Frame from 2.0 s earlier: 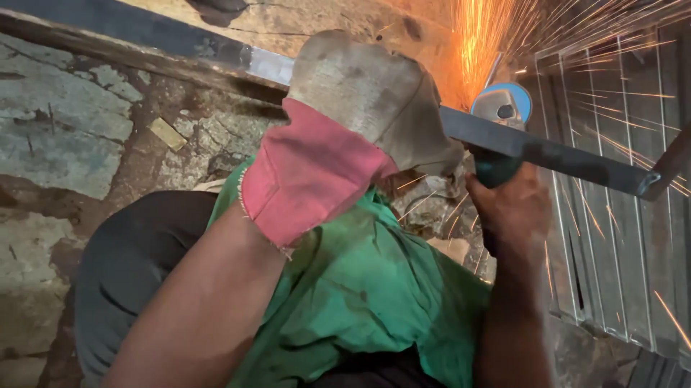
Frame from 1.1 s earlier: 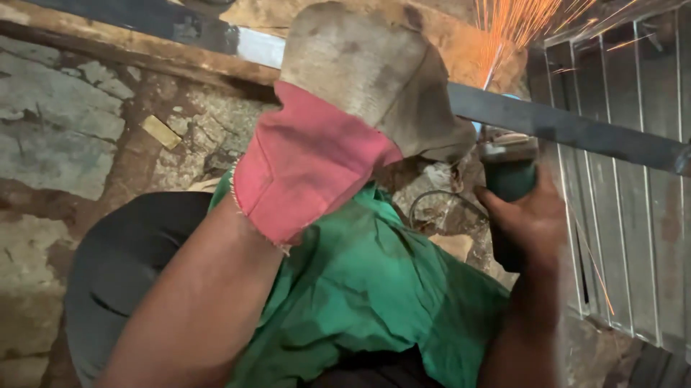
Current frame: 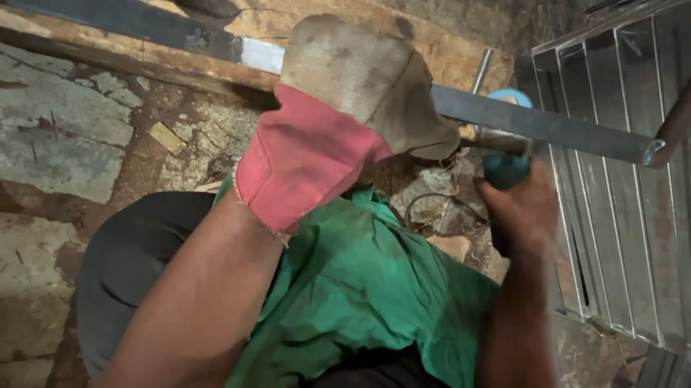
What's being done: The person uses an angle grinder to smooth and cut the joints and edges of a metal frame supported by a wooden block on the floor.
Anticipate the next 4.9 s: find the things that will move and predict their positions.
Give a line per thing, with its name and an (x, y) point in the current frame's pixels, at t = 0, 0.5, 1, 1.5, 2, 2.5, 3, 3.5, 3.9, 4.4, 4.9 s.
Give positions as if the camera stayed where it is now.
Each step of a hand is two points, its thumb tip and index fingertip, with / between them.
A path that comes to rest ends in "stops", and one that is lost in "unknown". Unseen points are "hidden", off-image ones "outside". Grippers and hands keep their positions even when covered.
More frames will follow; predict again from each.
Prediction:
teal angle grinder with blue disc: (506, 168) (495, 164) (504, 165) (451, 214) (494, 207) (568, 230) (567, 230) (561, 230) (565, 235) (554, 228) (553, 235)
X-shaped flat-bar metal frame: (257, 55) (253, 50) (251, 41) (248, 150) (283, 198) (248, 148) (285, 82) outside outside (461, 12) outside
left hand: (373, 177)/(370, 161) (384, 187)/(373, 166) (390, 194)/(370, 169) (391, 187)/(357, 168) (419, 208)/(414, 109) (394, 218)/(404, 155) (422, 157)/(415, 134) (461, 124)/(447, 117) (407, 105)/(399, 97) (494, 111)/(492, 49) (362, 100)/outside
right hand: (478, 184)/(523, 161) (465, 182)/(521, 154) (473, 183)/(521, 159) (435, 232)/(472, 196) (480, 232)/(509, 196) (541, 235)/(579, 212) (543, 234)/(569, 215) (538, 233)/(563, 219) (542, 237)/(563, 219) (530, 229)/(546, 220) (533, 234)/(557, 220)

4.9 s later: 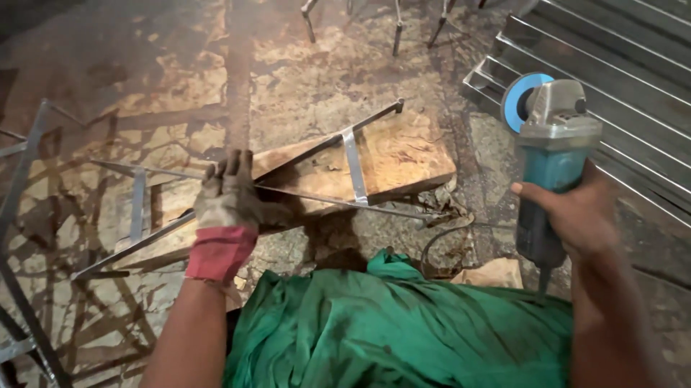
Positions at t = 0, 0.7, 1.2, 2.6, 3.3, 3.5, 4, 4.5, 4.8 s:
teal angle grinder with blue disc: (553, 170) (552, 172) (539, 163) (513, 156) (485, 166) (467, 170) (440, 174) (427, 180) (422, 182)
X-shaped flat-bar metal frame: (240, 185) (235, 181) (219, 186) (10, 201) (150, 63) (156, 72) (170, 53) (181, 74) (184, 82)
left hand: (291, 211)/(244, 148) (275, 192)/(251, 169) (267, 207)/(245, 195) (35, 117)/(49, 132) (287, 150)/(269, 145) (309, 156)/(293, 148) (348, 156)/(336, 146) (358, 167)/(348, 158) (362, 165)/(353, 155)
right hand: (519, 187)/(554, 153) (522, 191)/(545, 163) (507, 182)/(533, 155) (484, 177)/(508, 144) (467, 198)/(486, 157) (454, 202)/(470, 167) (432, 205)/(445, 168) (418, 209)/(438, 173) (415, 210)/(439, 171)

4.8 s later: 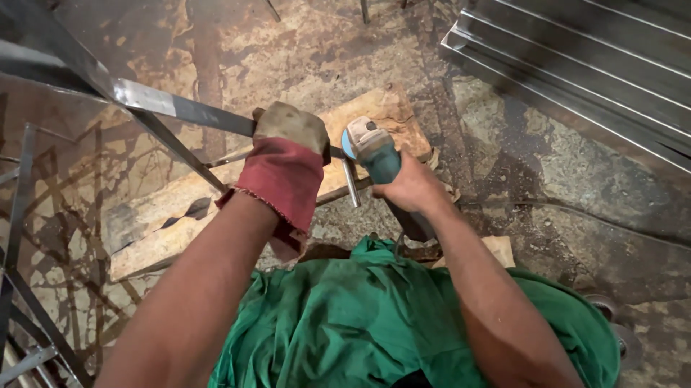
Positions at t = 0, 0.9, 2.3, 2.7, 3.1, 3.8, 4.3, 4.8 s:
X-shaped flat-bar metal frame: (124, 93) (147, 112) (155, 120) (147, 132) (154, 126) (158, 133) (152, 127) (146, 126)
left hand: (312, 153)/(305, 145) (314, 145)/(311, 142) (323, 151)/(316, 145) (323, 151)/(318, 148) (322, 143)/(320, 140) (328, 150)/(323, 146) (326, 147)/(321, 144) (324, 144)/(322, 141)

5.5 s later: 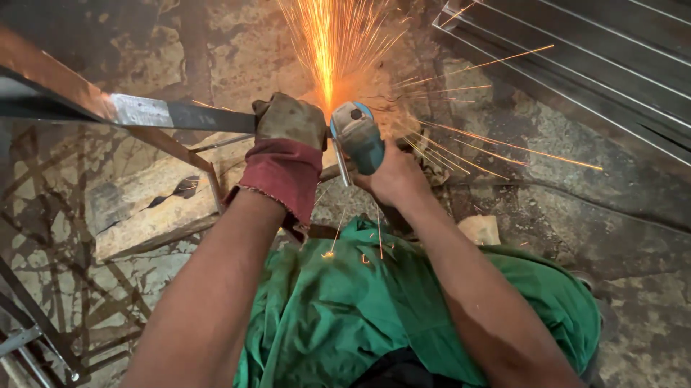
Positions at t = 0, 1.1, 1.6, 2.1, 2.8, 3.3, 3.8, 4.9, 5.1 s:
X-shaped flat-bar metal frame: (119, 109) (123, 129) (124, 127) (120, 135) (119, 148) (126, 138) (132, 143) (131, 147) (123, 154)
left hand: (310, 134)/(306, 129) (307, 130)/(300, 129) (308, 132)/(302, 129) (315, 133)/(303, 131) (310, 136)/(299, 132) (308, 141)/(302, 138) (312, 135)/(307, 133) (317, 147)/(305, 135) (311, 142)/(305, 139)

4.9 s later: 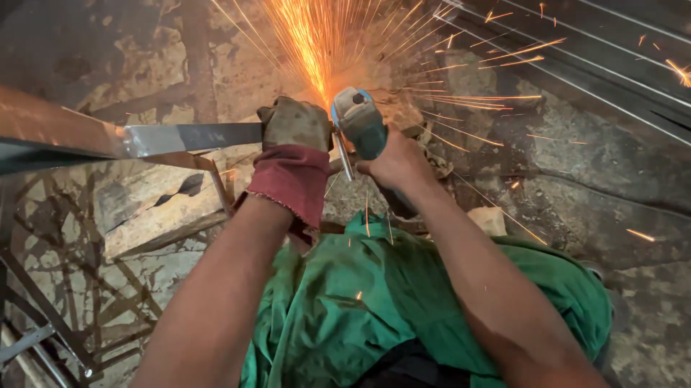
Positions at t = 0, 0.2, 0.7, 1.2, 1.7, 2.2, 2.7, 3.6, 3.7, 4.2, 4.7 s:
teal angle grinder with blue disc: (368, 140) (368, 141) (374, 138) (373, 145) (373, 138) (372, 143) (374, 151) (378, 138) (378, 133) (370, 146) (390, 138)
X-shaped flat-bar metal frame: (130, 141) (121, 148) (136, 151) (128, 142) (131, 145) (127, 139) (127, 121) (121, 143) (119, 138) (116, 118) (129, 133)
left hand: (319, 140)/(306, 128) (312, 135)/(306, 132) (314, 130)/(309, 126) stops
right hand: (357, 171)/(388, 130) (358, 171)/(386, 136) (363, 166)/(391, 134) (363, 171)/(390, 140) (362, 166)/(391, 129) (362, 173)/(391, 135) (364, 178)/(384, 137) (367, 163)/(394, 120) (366, 162)/(391, 126) (362, 174)/(388, 134) (376, 164)/(404, 131)

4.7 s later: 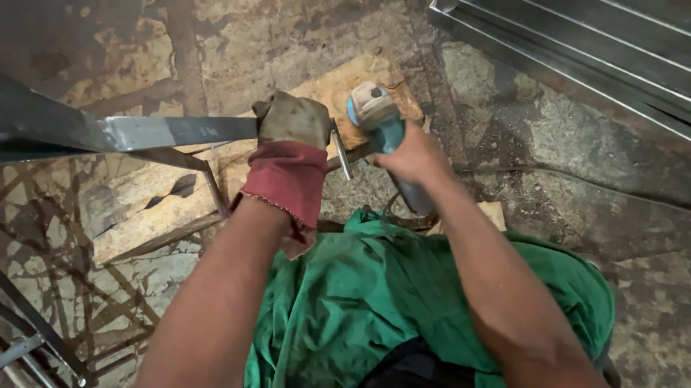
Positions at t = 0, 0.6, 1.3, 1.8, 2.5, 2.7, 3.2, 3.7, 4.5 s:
teal angle grinder with blue disc: (387, 134) (374, 145) (381, 147) (381, 153) (374, 139) (372, 138) (366, 136) (374, 135) (371, 141)
X-shaped flat-bar metal frame: (113, 133) (109, 120) (114, 121) (113, 121) (108, 125) (110, 121) (114, 114) (127, 128) (133, 123)
right hand: (373, 161)/(401, 126) (364, 170)/(383, 139) (370, 167)/(380, 147) (371, 175)/(381, 156) (365, 166)/(386, 131) (362, 166)/(387, 132) (354, 163)/(385, 130) (360, 164)/(385, 131) (363, 167)/(383, 136)

